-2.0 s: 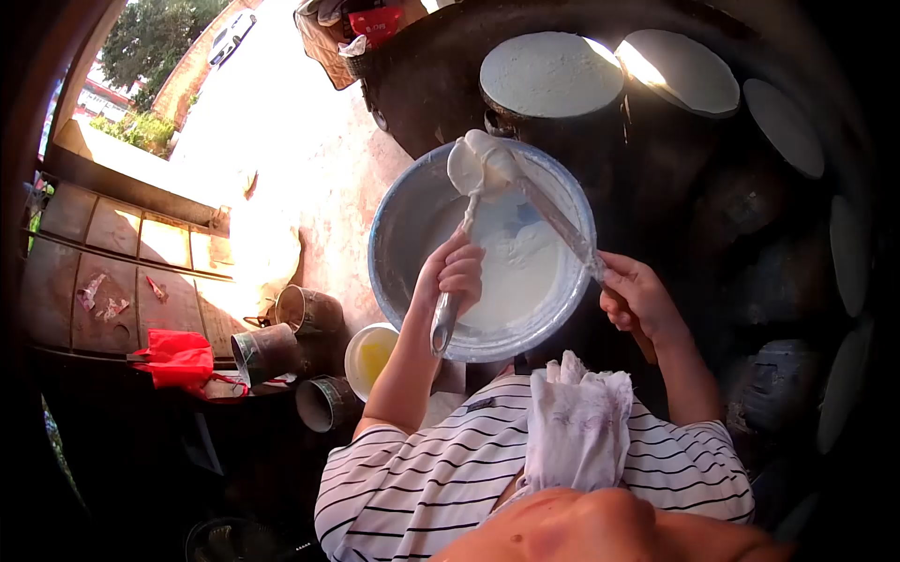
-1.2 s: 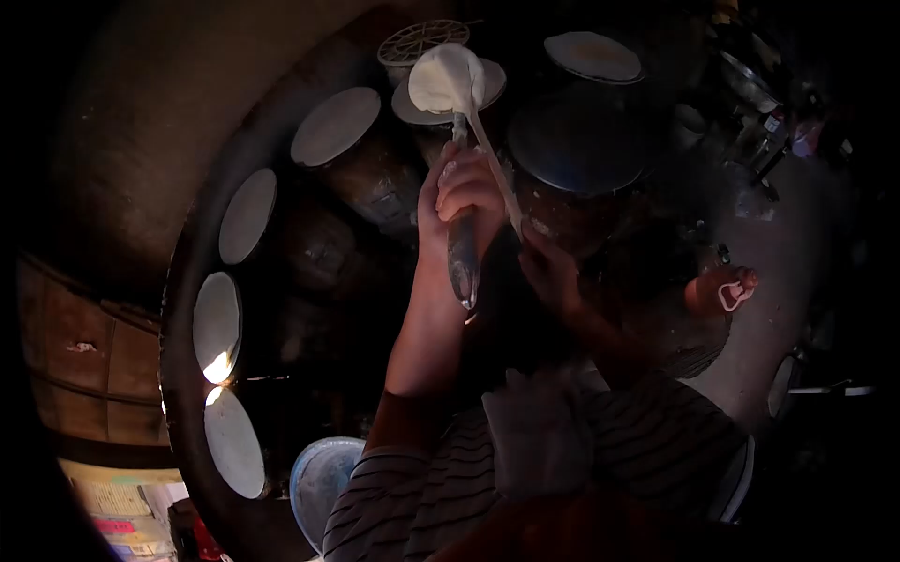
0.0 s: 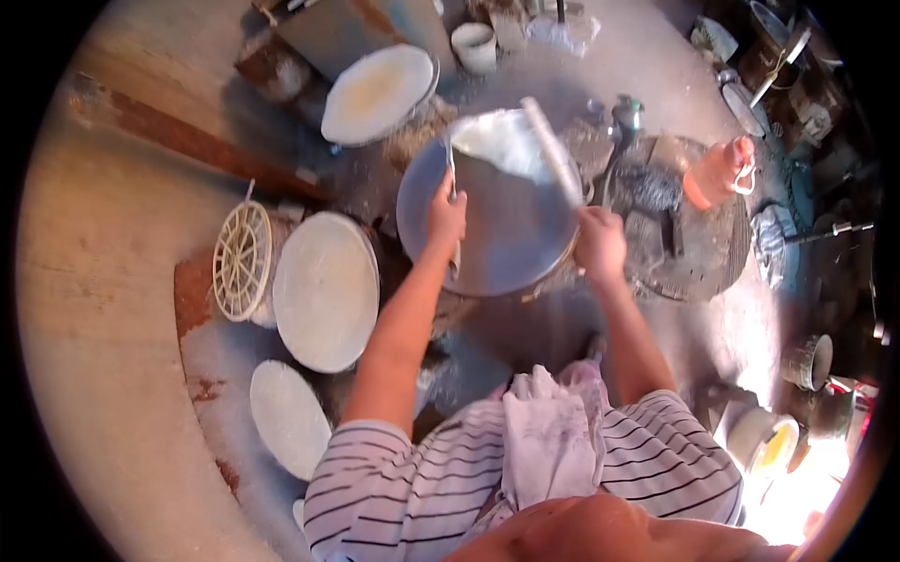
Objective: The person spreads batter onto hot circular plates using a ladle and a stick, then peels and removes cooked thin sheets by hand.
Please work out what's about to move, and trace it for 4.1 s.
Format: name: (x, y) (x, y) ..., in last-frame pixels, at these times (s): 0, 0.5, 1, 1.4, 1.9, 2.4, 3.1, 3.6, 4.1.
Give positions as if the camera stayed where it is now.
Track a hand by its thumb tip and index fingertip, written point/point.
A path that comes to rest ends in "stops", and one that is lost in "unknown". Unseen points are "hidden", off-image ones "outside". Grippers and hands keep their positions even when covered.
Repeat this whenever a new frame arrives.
metal ladle: (453, 190) (431, 227) (456, 243) (472, 268) (480, 286) (522, 311) (499, 314) (396, 387) (378, 416)
long flat wooden stick: (557, 162) (506, 177) (487, 165) (478, 173) (472, 191) (478, 175) (529, 186) (454, 299) (471, 303)
left hand: (463, 194)/(450, 171) (444, 242)/(432, 216) (468, 250)/(446, 229) (497, 273)/(466, 264) (515, 302)/(478, 290) (552, 333)/(516, 312) (527, 326)/(493, 315) (429, 403)/(382, 374) (415, 440)/(377, 408)
right hand: (584, 230)/(577, 212) (539, 225)/(526, 210) (531, 197)/(516, 186) (524, 191)/(505, 185) (537, 188)/(517, 187) (531, 160)/(514, 163) (589, 181)/(572, 178) (462, 319)/(463, 305) (515, 337)/(510, 325)

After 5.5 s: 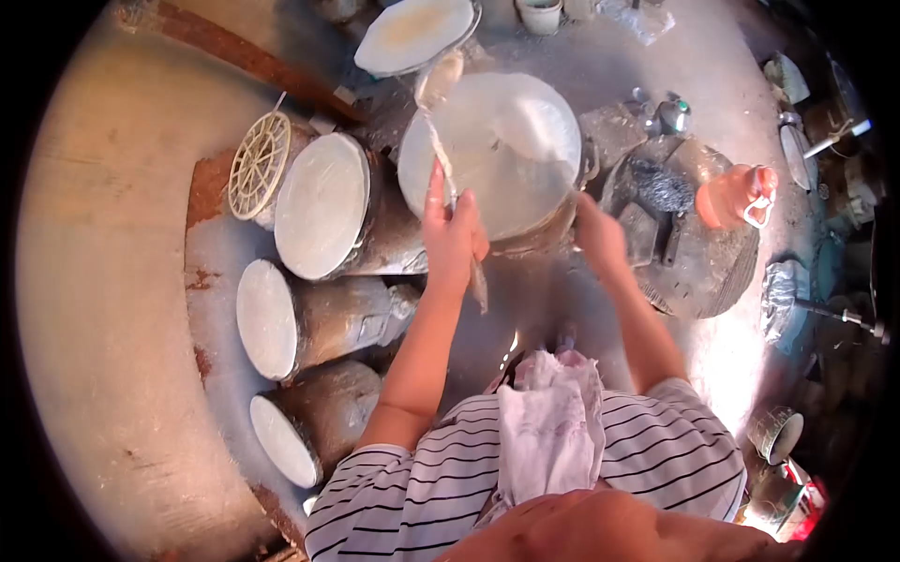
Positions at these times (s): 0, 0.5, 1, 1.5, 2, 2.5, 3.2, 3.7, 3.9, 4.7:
metal ladle: (446, 171) (423, 197) (446, 175) (448, 232) (423, 357) (572, 547) (558, 485) stops
long flat wooden stick: (581, 176) (560, 136) (560, 157) (508, 121) (502, 155) (401, 531) outside outside outside outside
left hand: (470, 196)/(441, 165) (415, 208)/(412, 188) (430, 175)/(426, 187) (434, 216)/(433, 240) (382, 462)/(411, 481) outside outside outside outside outside
right hand: (583, 219)/(579, 197) (597, 195)/(595, 185) (583, 216)/(581, 208) (561, 176)/(554, 159) (580, 178)/(571, 167) (423, 502)/(420, 498) outside (369, 561)/(367, 556) outside outside

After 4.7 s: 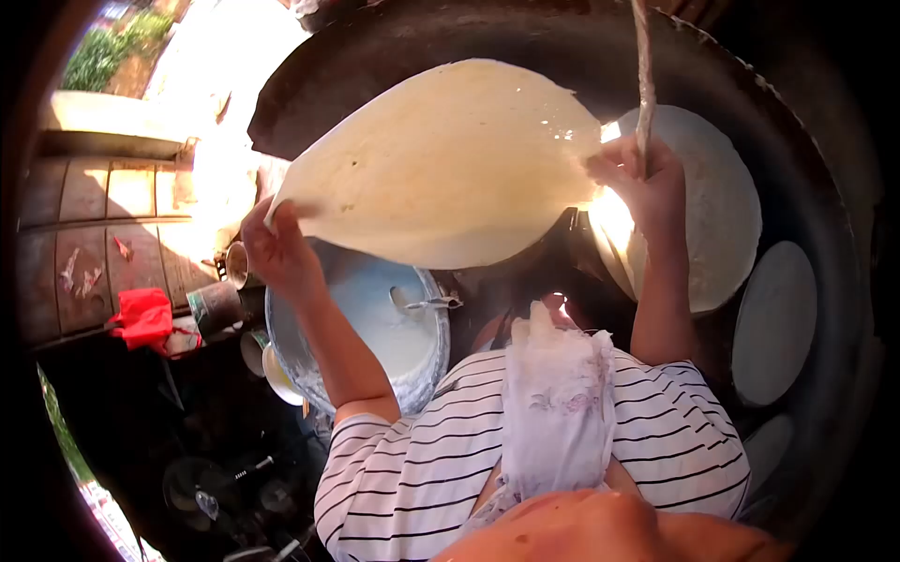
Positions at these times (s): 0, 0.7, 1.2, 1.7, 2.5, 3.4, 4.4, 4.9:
long flat wooden stick: (644, 84) (783, 189) (788, 183) (759, 501) hidden hidden outside outside
thin round cooked sheet: (443, 166) (692, 231) (738, 245) (693, 471) outside outside stops
thin round cooked sheet: (689, 208) (699, 227) (707, 243) (677, 454) outside hidden hidden hidden
left hand: (298, 181)/(292, 176) (695, 131)/(686, 124) (701, 154)/(703, 149) (721, 524)/(733, 518) outside outside outside (676, 550)/(689, 545)
right hand: (594, 162)/(629, 173) (759, 258)/(765, 257) (769, 290)/(778, 292) (709, 478)/(709, 487) outside outside outside outside

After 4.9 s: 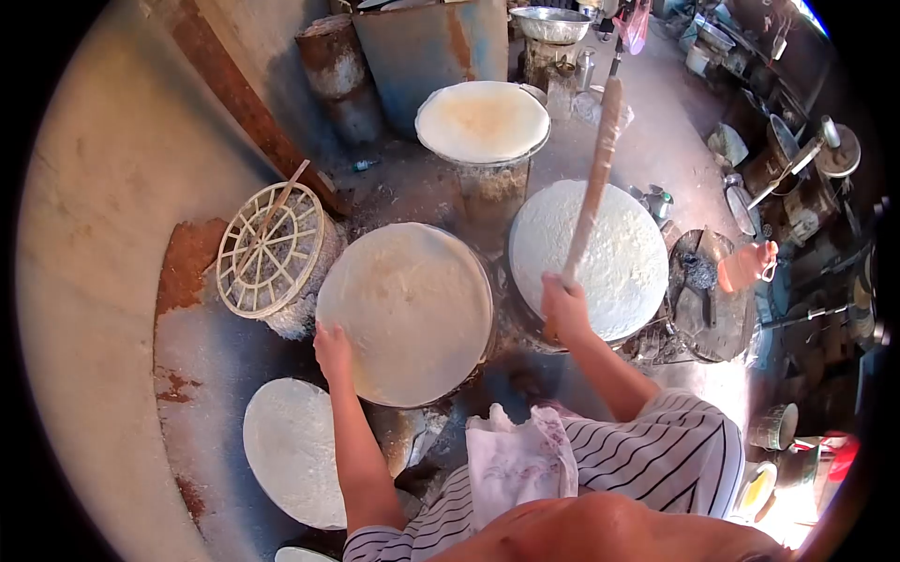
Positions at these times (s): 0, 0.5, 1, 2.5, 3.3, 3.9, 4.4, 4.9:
long flat wooden stick: (591, 197) (561, 197) (435, 173) (544, 88) (411, 288) outside outside outside
thin round cooked sheet: (405, 313) (406, 311) (393, 302) (486, 112) (511, 109) hidden hidden hidden
left hand: (338, 327)/(317, 322) (324, 323)/(325, 330) (332, 360)/(331, 364) (434, 148)/(434, 137) (492, 396)/(488, 376) outside outside outside
right hand: (546, 274)/(550, 294) (545, 274)/(553, 288) (432, 214)/(419, 192) (538, 122)/(536, 121) (493, 331)/(496, 342) outside outside outside

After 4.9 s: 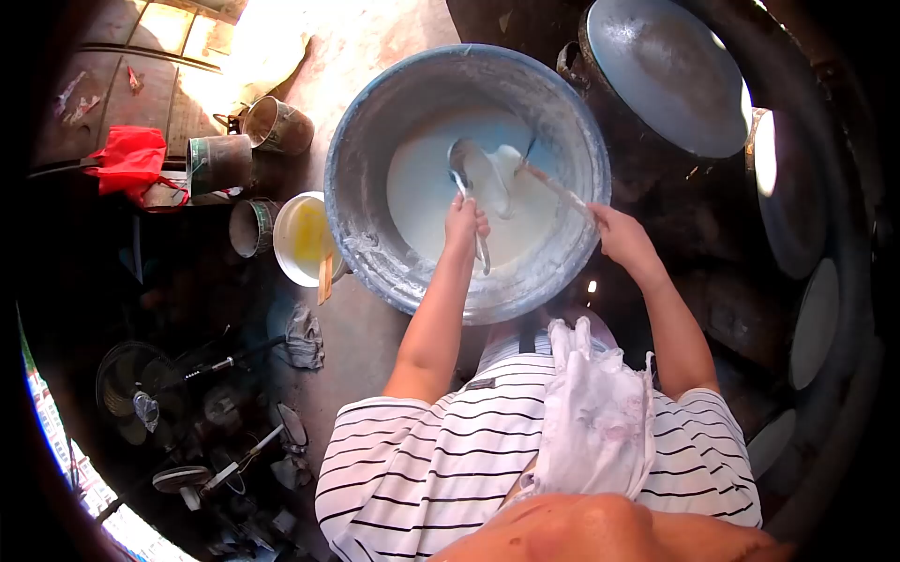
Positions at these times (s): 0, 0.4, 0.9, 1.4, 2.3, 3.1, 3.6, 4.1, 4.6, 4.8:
metal ladle: (468, 201) (481, 173) (541, 179) (500, 178) (582, 165) (384, 192) (420, 250) (368, 291) (296, 243) (431, 251)
long flat wooden stick: (560, 190) (551, 171) (574, 199) (544, 191) (656, 199) (669, 237) (569, 251) (609, 223) (611, 171) (610, 231)
left hand: (480, 202)/(474, 195) (488, 172)/(477, 161) (540, 175)/(539, 185) (501, 175)/(498, 169) (563, 139)/(562, 215) (373, 235)/(390, 227) (408, 244)/(396, 298) (348, 275)/(339, 355) (277, 237)/(288, 330) (424, 232)/(417, 265)
right hand: (601, 223)/(589, 205) (599, 205)/(588, 184) (602, 235)/(597, 215) (572, 226)/(563, 206) (690, 275)/(675, 220) (698, 343)/(686, 298) (622, 316)/(601, 280) (672, 316)/(647, 267) (671, 304)/(635, 250) (650, 318)/(629, 287)

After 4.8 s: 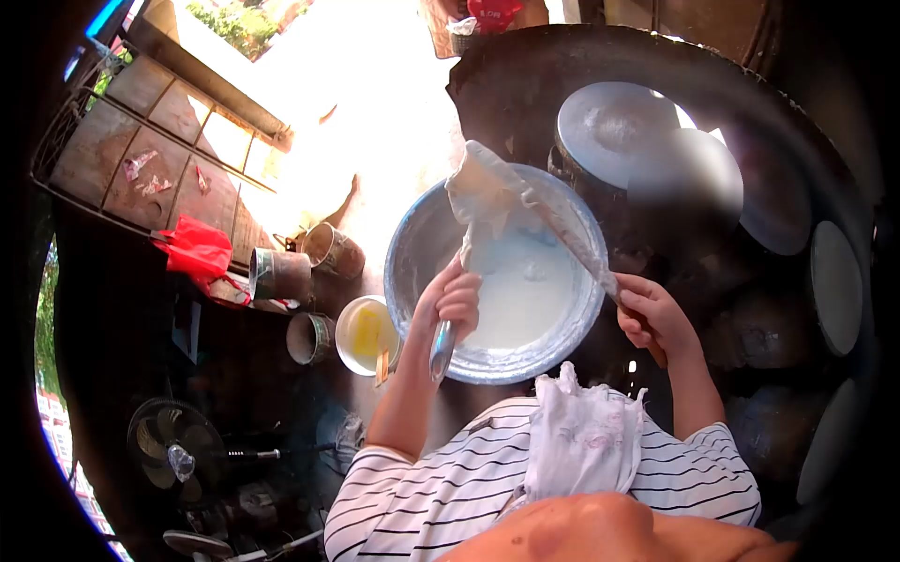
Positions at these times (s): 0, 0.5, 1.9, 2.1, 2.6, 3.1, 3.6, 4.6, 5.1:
metal ladle: (461, 264) (755, 161) (768, 156) (764, 148) (745, 132) (729, 151) (789, 186) (770, 243) (759, 229)
long flat wooden stick: (574, 242) (790, 175) (813, 243) (808, 201) (798, 209) (787, 185) (783, 172) (782, 184) (784, 188)
left hand: (457, 257)/(453, 268) (751, 160)/(739, 182) (758, 166)/(766, 156) (755, 158)/(765, 149) (736, 148)/(743, 135) (730, 169)/(729, 156) (785, 196)/(790, 185) (778, 285)/(767, 253) (768, 248)/(754, 223)
right hand: (623, 293)/(603, 279) (789, 235)/(787, 211) (796, 272)/(803, 262) (795, 233)/(797, 224) (787, 242)/(792, 230) (788, 209)/(785, 198) (792, 201)/(786, 190) (804, 211)/(795, 198) (809, 220)/(800, 205)

